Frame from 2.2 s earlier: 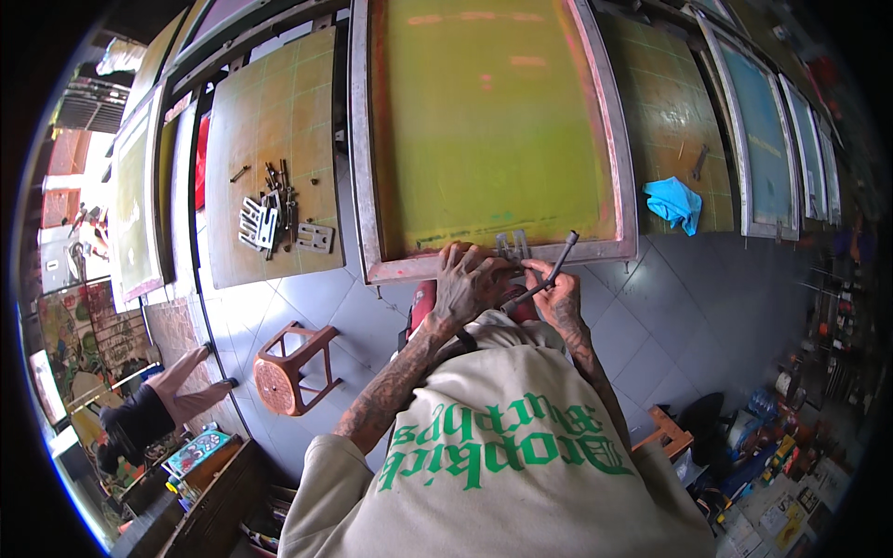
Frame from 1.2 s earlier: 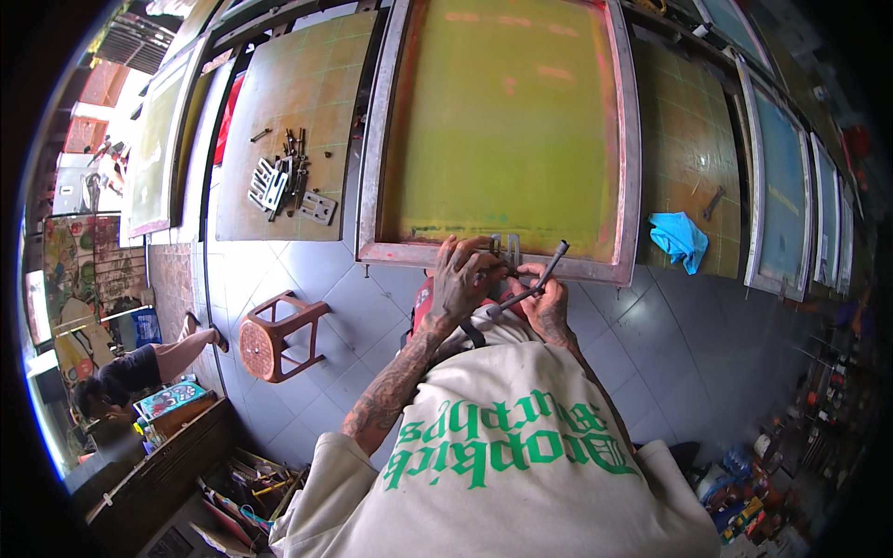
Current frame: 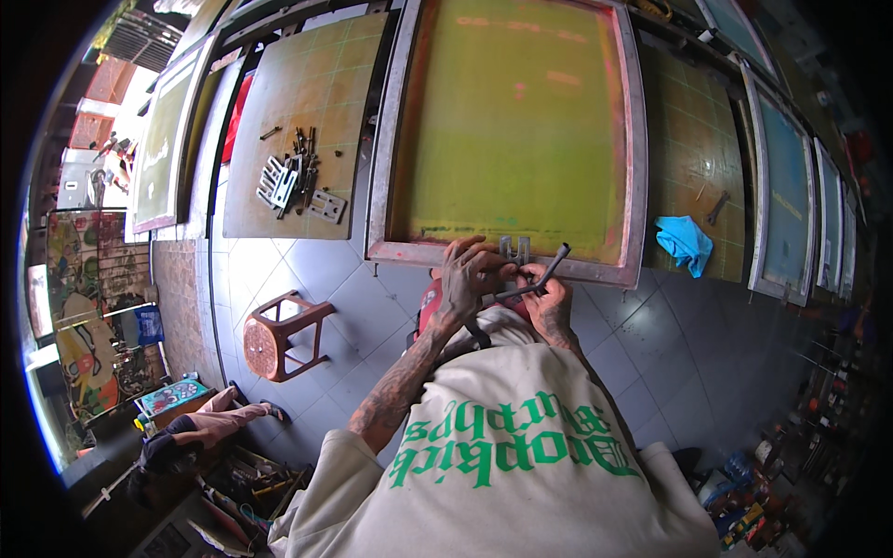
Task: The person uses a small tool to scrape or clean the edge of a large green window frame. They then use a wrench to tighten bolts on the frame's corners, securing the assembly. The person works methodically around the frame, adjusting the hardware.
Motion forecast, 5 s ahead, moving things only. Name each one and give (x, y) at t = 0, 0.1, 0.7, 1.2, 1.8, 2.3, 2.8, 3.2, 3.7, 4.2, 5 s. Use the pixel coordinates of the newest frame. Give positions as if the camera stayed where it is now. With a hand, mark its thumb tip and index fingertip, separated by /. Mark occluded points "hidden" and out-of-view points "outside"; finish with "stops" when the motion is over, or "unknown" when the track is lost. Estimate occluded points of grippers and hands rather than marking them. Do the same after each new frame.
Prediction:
Y-shaped socket wrench: (540, 285) (538, 286) (546, 275) (470, 205) (345, 128) (485, 180) (526, 291) (523, 296) (545, 294) (548, 293) (623, 308)
slotted metal bracket: (513, 251) (513, 251) (529, 260) (446, 214) (319, 136) stops
left hand: (511, 274)/(505, 260) (515, 273)/(506, 260) (520, 271)/(510, 260) (424, 209)/(425, 206) (321, 138)/(317, 138) (311, 149)/(297, 145) (479, 275)/(488, 257) (495, 284)/(497, 265) (496, 278)/(488, 263) (485, 281)/(484, 257) (485, 279)/(485, 258)
right hand: (520, 281)/(525, 271) (521, 280)/(527, 272) (528, 277)/(540, 262) (442, 219)/(448, 216) (334, 141)/(347, 136) (461, 168)/(455, 182) (520, 275)/(524, 283) (520, 282)/(527, 283) (535, 285)/(545, 285) (545, 288)/(554, 283) (626, 291)/(631, 294)

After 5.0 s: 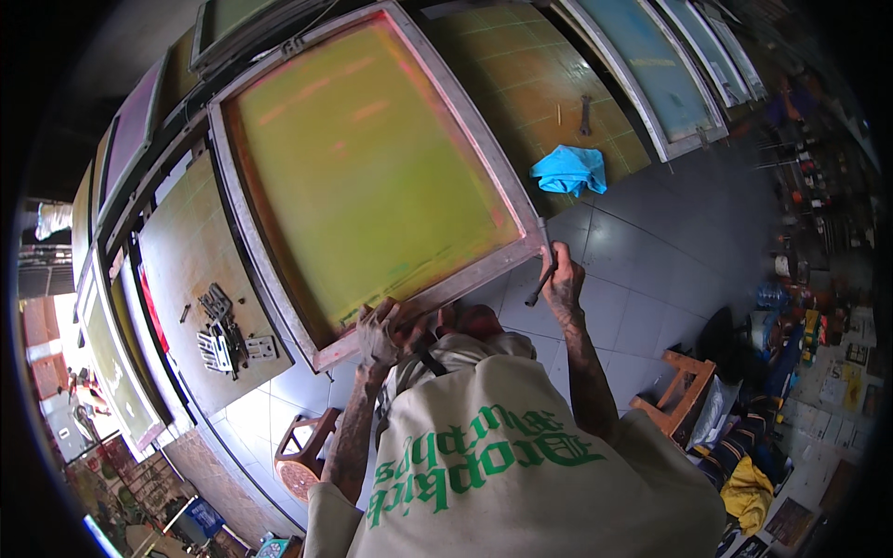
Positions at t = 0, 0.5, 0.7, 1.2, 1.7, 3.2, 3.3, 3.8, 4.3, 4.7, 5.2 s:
Y-shaped socket wrench: (553, 265) (558, 262) (553, 261) (554, 244) (425, 330) (460, 336) (458, 333) (457, 317) (508, 289) (576, 245) (467, 273)
left hand: (418, 325)/(405, 309) (419, 322)/(409, 310) (417, 323)/(410, 310) (416, 325)/(407, 302) (396, 352)/(395, 336) (264, 366)/(244, 367) (269, 363)/(248, 362) (371, 336)/(358, 313) (368, 334)/(359, 323) (367, 332)/(358, 323) (316, 356)/(312, 350)
right hand: (545, 249)/(551, 248) (546, 246)/(552, 248) (545, 246)/(552, 250) (538, 242)/(540, 248) (404, 335)/(411, 336) (444, 315)/(452, 309) (446, 311)/(452, 308) (448, 307)/(452, 306) (498, 278)/(506, 279) (564, 240)/(571, 240) (449, 272)/(453, 271)

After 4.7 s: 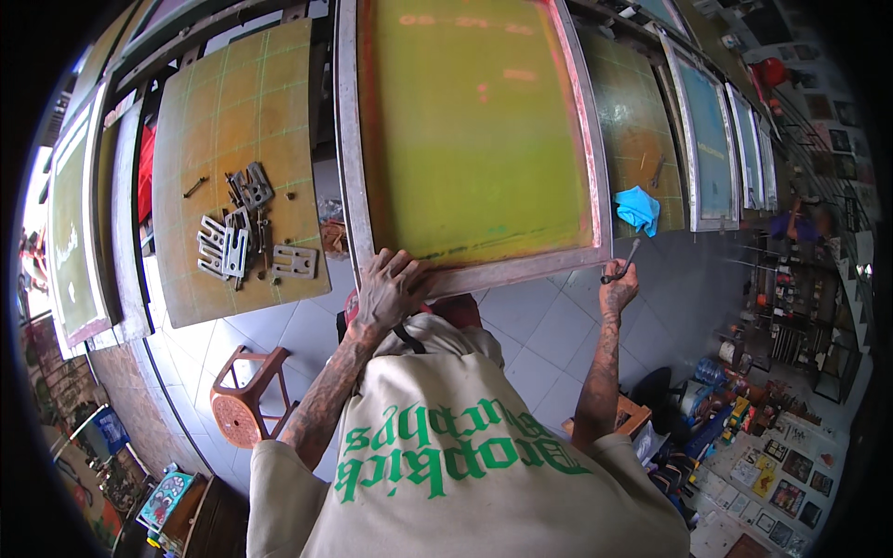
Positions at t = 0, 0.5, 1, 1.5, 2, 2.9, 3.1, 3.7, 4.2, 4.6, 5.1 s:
Y-shaped socket wrench: (622, 271) (564, 260) (280, 230) (263, 132) (251, 124) stops
small flat spanner: (656, 173) (656, 173) (656, 173) (656, 173) (656, 173) (656, 173) (657, 177) (667, 171) (650, 269) (622, 265) (636, 267)
left hand: (432, 280)/(427, 268) (372, 289)/(372, 281) (301, 340)/(297, 334) (347, 398)/(348, 396) (311, 363)/(313, 359) (436, 336)/(429, 329) (496, 323)/(487, 315) (589, 259)/(601, 242) stops
right hand: (611, 263)/(615, 265) (539, 252)/(540, 253) (279, 224)/(281, 217) (271, 144)/(269, 128) (425, 147)/(422, 127) (635, 161)/(634, 172) (637, 166)/(650, 166) (644, 173)/(650, 174) (638, 266)/(622, 275) (604, 267)/(600, 274) (605, 267)/(604, 278)

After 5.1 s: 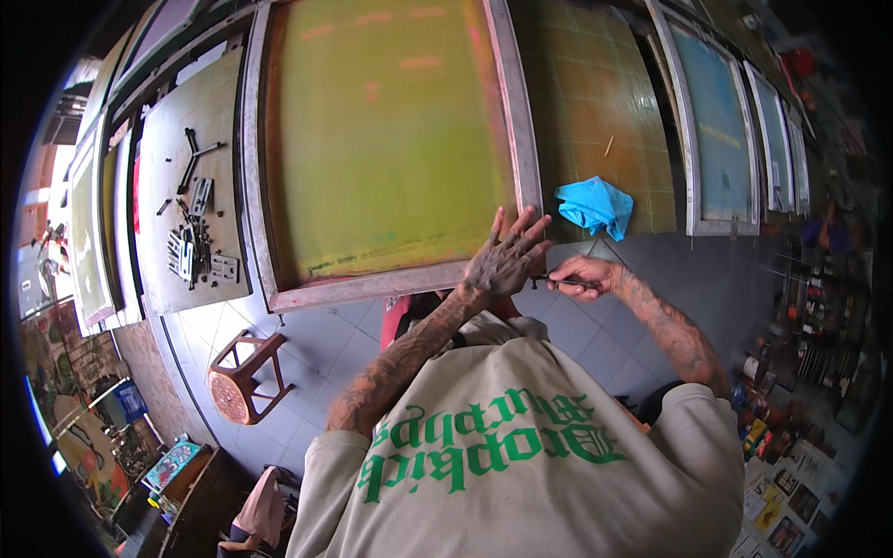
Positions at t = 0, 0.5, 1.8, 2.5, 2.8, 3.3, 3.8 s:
small flat spanner: (562, 282) (524, 310) (487, 315) (237, 338) (229, 333) (208, 334) hidden
left hand: (530, 265)/(548, 241) (537, 270)/(549, 243) (291, 255)/(293, 237) (335, 299)/(341, 251) (356, 305)/(376, 266) (406, 307)/(434, 291) (397, 301)/(428, 289)
right hand: (553, 276)/(551, 289) (528, 284)/(524, 294) (523, 298)/(500, 301) (333, 328)/(335, 328) (335, 313)/(331, 318) (295, 317)/(295, 322) (287, 324)/(279, 339)

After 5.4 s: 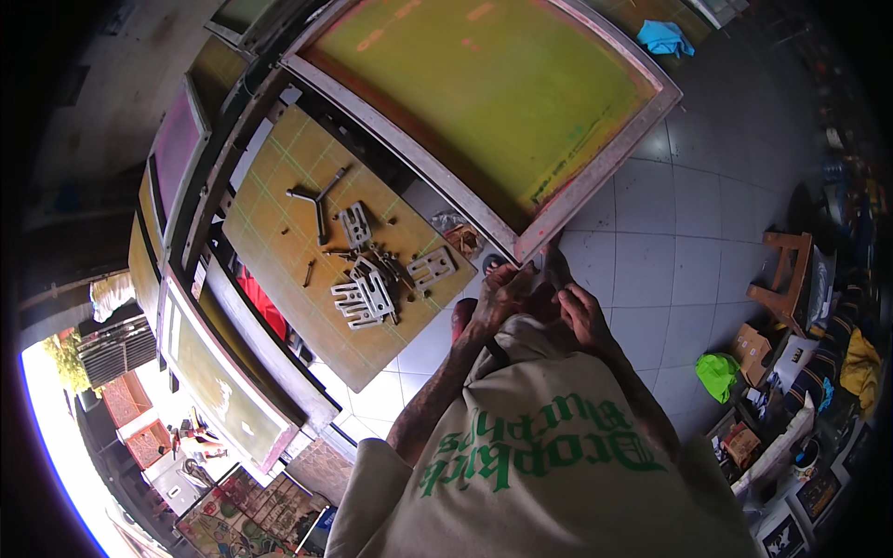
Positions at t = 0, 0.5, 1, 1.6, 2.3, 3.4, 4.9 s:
left hand: (526, 272)/(530, 273) (529, 268)/(533, 274) (527, 272)/(532, 274) (548, 269)/(543, 285) (547, 269)/(545, 283) (541, 267)/(554, 272) (534, 275)/(540, 271)
right hand: (562, 290)/(556, 300) (555, 289)/(551, 293) (549, 287)/(550, 293) (551, 282)/(549, 275) (562, 287)/(557, 283) (555, 274)/(551, 296) (549, 282)/(547, 274)

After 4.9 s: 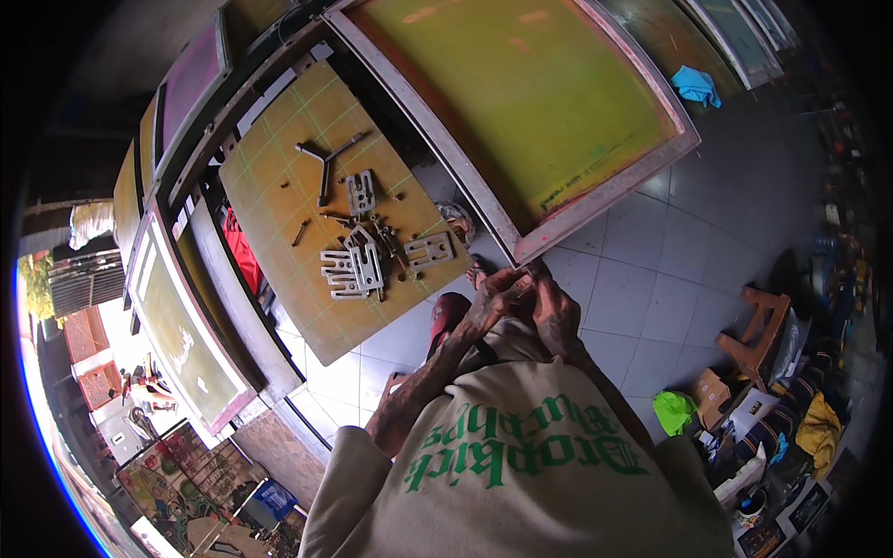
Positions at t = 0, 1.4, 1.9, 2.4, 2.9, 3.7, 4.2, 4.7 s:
left hand: (528, 279)/(533, 277) (520, 252)/(520, 255) stops
right hand: (539, 290)/(538, 282) (543, 273)/(540, 286) (542, 280)/(519, 295) (545, 280)/(548, 298) (543, 279)/(549, 297) (531, 279)/(540, 279) stops

